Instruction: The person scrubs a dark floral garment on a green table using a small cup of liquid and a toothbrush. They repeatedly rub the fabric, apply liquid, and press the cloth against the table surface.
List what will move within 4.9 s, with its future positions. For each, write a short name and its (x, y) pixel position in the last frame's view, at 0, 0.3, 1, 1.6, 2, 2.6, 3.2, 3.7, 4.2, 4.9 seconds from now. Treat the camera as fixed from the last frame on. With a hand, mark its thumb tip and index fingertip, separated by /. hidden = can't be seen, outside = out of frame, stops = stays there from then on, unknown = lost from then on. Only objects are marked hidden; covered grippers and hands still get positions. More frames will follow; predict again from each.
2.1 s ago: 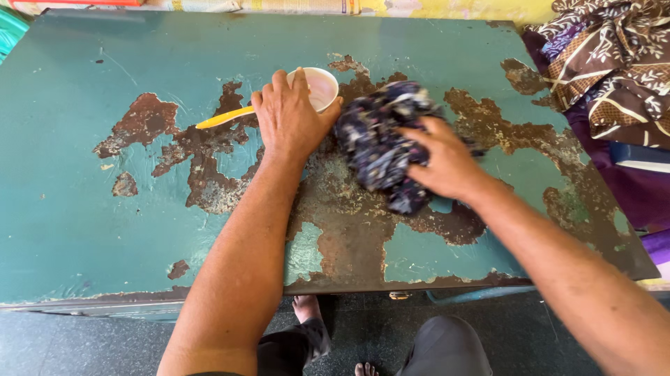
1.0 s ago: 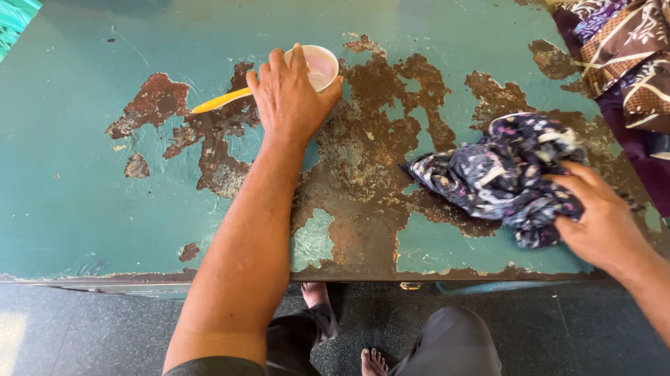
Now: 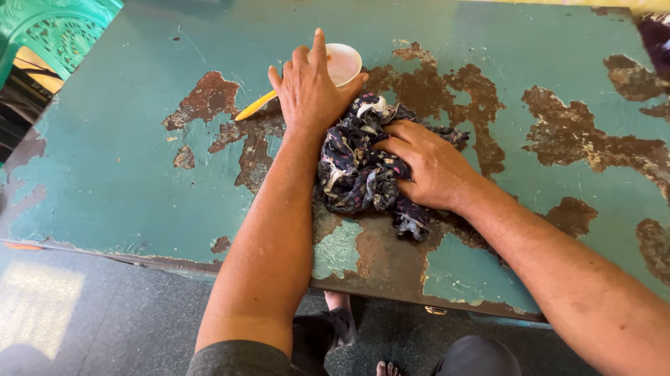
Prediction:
dark floral cloth: (372, 165) (372, 165) (386, 190) (400, 173) (381, 190) (380, 192) (381, 190) (387, 193) (388, 188) (384, 182)
small red and white cup: (337, 66) (339, 65) (360, 68) (360, 68) (360, 68) (360, 68) (360, 68) (352, 73) (420, 73) (435, 81)
yellow toothbrush: (264, 101) (264, 101) (264, 101) (264, 101) (264, 101) (290, 92) (383, 29) (407, 54) stops
left hand: (364, 80)/(315, 29) (368, 83)/(314, 25) (408, 87)/(380, 78) (397, 202)/(386, 156) (375, 215)/(365, 169) (378, 214)/(367, 169) (377, 217)/(367, 169) (380, 217)/(370, 170) (380, 216)/(370, 168) (402, 207)/(373, 149)
right hand: (397, 178)/(380, 144) (399, 184)/(382, 146) (402, 198)/(377, 145) (424, 148)/(413, 122) (388, 133)/(381, 97) (313, 92)/(308, 74) (397, 45)/(402, 51) (349, 110)/(358, 83) (405, 103)/(426, 91) (403, 104)/(422, 57)

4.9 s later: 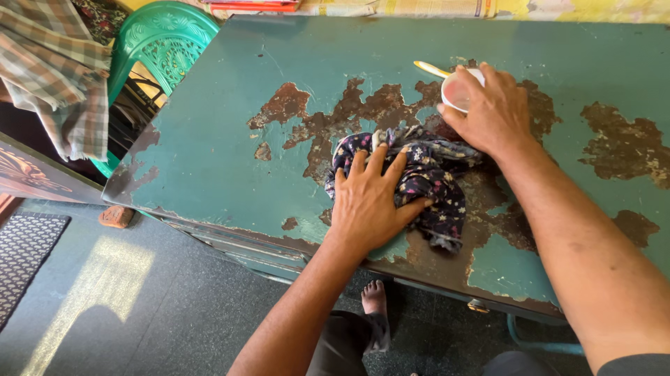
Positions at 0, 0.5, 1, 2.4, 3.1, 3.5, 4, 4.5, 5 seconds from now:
dark floral cloth: (408, 178) (399, 124) (369, 84) (398, 140) (336, 133) (338, 131) (328, 161) (209, 148) (114, 140)
small red and white cup: (465, 91) (459, 88) (461, 87) (456, 91) (447, 84) (447, 82) (436, 83) (451, 85) (442, 83)
left hand: (422, 200)/(401, 148) (412, 130)/(395, 97) (374, 89)/(355, 76) (406, 163)/(388, 143) (343, 154)/(323, 138) (342, 153)/(323, 136) (329, 184)/(311, 163) (216, 166)/(187, 155) (125, 158)/(92, 156)
right hand: (439, 111)/(461, 68) (436, 106)/(452, 71) (435, 108)/(453, 77) (436, 106)/(453, 80) (431, 99)/(445, 81) (428, 95)/(445, 75) (428, 95)/(442, 79) (450, 95)/(457, 96) (443, 92)/(450, 91)

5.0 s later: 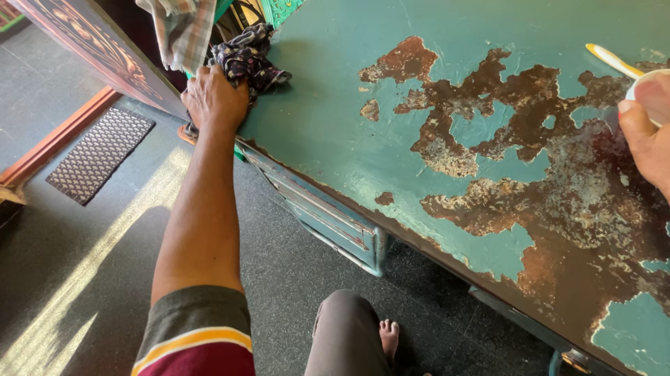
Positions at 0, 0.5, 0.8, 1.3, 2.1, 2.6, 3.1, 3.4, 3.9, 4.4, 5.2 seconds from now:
dark floral cloth: (241, 65) (317, 41) (421, 48) (466, 111) (576, 230) (623, 278) (581, 214) (584, 202) (584, 197) (580, 149) outside
small red and white cup: (651, 99) (648, 99) (647, 102) (653, 102) (647, 102) (641, 106) (642, 110) (646, 109) (648, 100) (638, 108) outside
left hand: (246, 86)/(218, 74) (325, 56)/(303, 40) (427, 63)/(410, 43) (451, 133)/(453, 100) (558, 257)/(564, 214) (575, 322)/(617, 272) (546, 234)/(572, 190) (546, 220)/(570, 174) (551, 215)/(574, 169) (540, 164)/(568, 120) (629, 133)/(657, 63)
right hand: (629, 110)/(638, 112) (623, 113)/(637, 101) (625, 120)/(650, 99) (635, 121)/(658, 107) (627, 117)/(667, 97) (631, 124)/(669, 103) (618, 122)/(665, 105) (623, 123)/(659, 108) (624, 117)/(661, 102) (609, 107)/(656, 77) outside

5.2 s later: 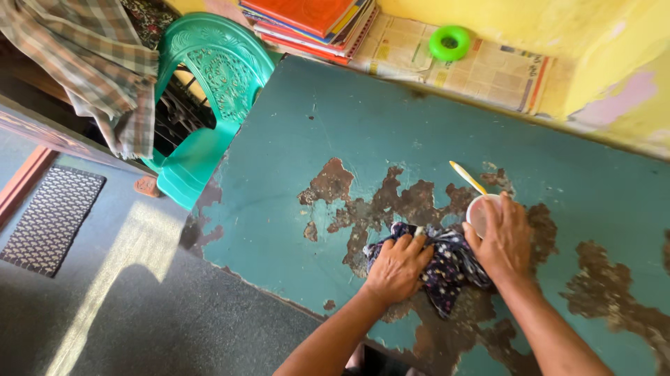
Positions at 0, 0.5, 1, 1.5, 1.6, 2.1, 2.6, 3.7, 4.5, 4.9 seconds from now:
dark floral cloth: (438, 261) (422, 271) (413, 250) (412, 245) (412, 239) (399, 180) (379, 115) (328, 151) (334, 187) (322, 179)
small red and white cup: (486, 214) (495, 230) (503, 222) stops
left hand: (422, 282)/(430, 246) (409, 293)/(415, 251) (403, 293)/(404, 247) (396, 278)/(403, 243) (395, 269)/(403, 236) (381, 195)/(391, 170) (364, 129)/(369, 111) (278, 123)/(278, 123) (319, 179)/(312, 172) (275, 166)/(279, 160)
right hand: (464, 222)/(488, 197) (471, 251)/(503, 221) (404, 291)/(424, 252) (398, 274)/(415, 239) (398, 266)/(414, 234) (387, 197)/(403, 170) (371, 130)/(378, 111) (378, 113)/(385, 114) (339, 192)/(344, 184) (376, 175)/(380, 179)

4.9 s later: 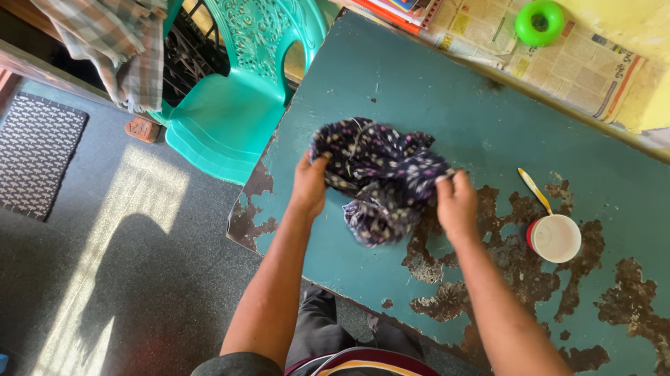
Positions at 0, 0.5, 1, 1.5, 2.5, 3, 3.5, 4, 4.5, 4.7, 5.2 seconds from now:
dark floral cloth: (379, 175) (396, 148) (380, 164) (375, 158) (369, 150) (371, 153) (364, 156) (341, 200) (307, 213) (308, 188) (313, 165)
left hand: (328, 155)/(329, 144) (300, 143)/(280, 116) (383, 168)/(366, 147) (334, 145)/(329, 145) (357, 164)/(351, 150) (366, 172)/(361, 145) (361, 205)/(354, 173) (312, 237)/(309, 213) (298, 237)/(289, 209) (297, 208)/(291, 181) (295, 187)/(287, 162)
right hand: (440, 179)/(442, 182) (510, 114)/(522, 98) (367, 244)/(377, 241) (430, 161)/(419, 151) (402, 182)/(398, 170) (384, 181)/(383, 157) (371, 196)/(379, 168) (347, 242)/(342, 226) (317, 258)/(310, 233) (318, 224)/(311, 202) (317, 201)/(311, 181)

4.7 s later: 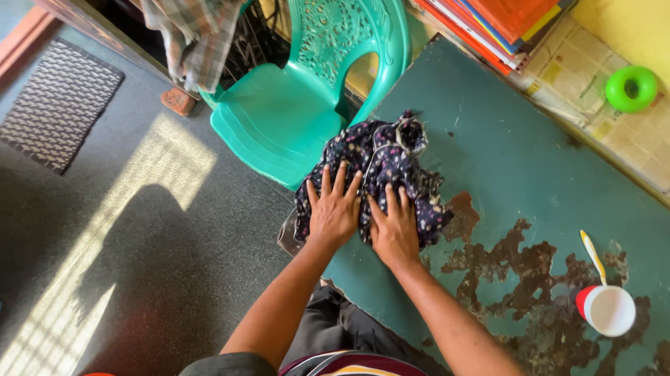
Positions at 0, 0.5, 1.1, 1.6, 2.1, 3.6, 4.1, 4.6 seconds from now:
dark floral cloth: (372, 183) (380, 161) (394, 128) (342, 177) (319, 187) (402, 49) (427, 38) (427, 48)
left hand: (357, 200)/(357, 172) (359, 179)/(356, 153) (353, 144)/(352, 129) (303, 198)/(303, 190) (294, 212)/(290, 183) (384, 58)/(386, 39) (410, 43)/(414, 25) (422, 43)/(425, 26)
right hand: (372, 220)/(371, 197) (375, 197)/(375, 177) (375, 164)/(369, 138) (324, 203)/(323, 187) (312, 226)/(308, 204) (395, 77)/(398, 58) (415, 64)/(422, 42) (418, 64)/(441, 38)

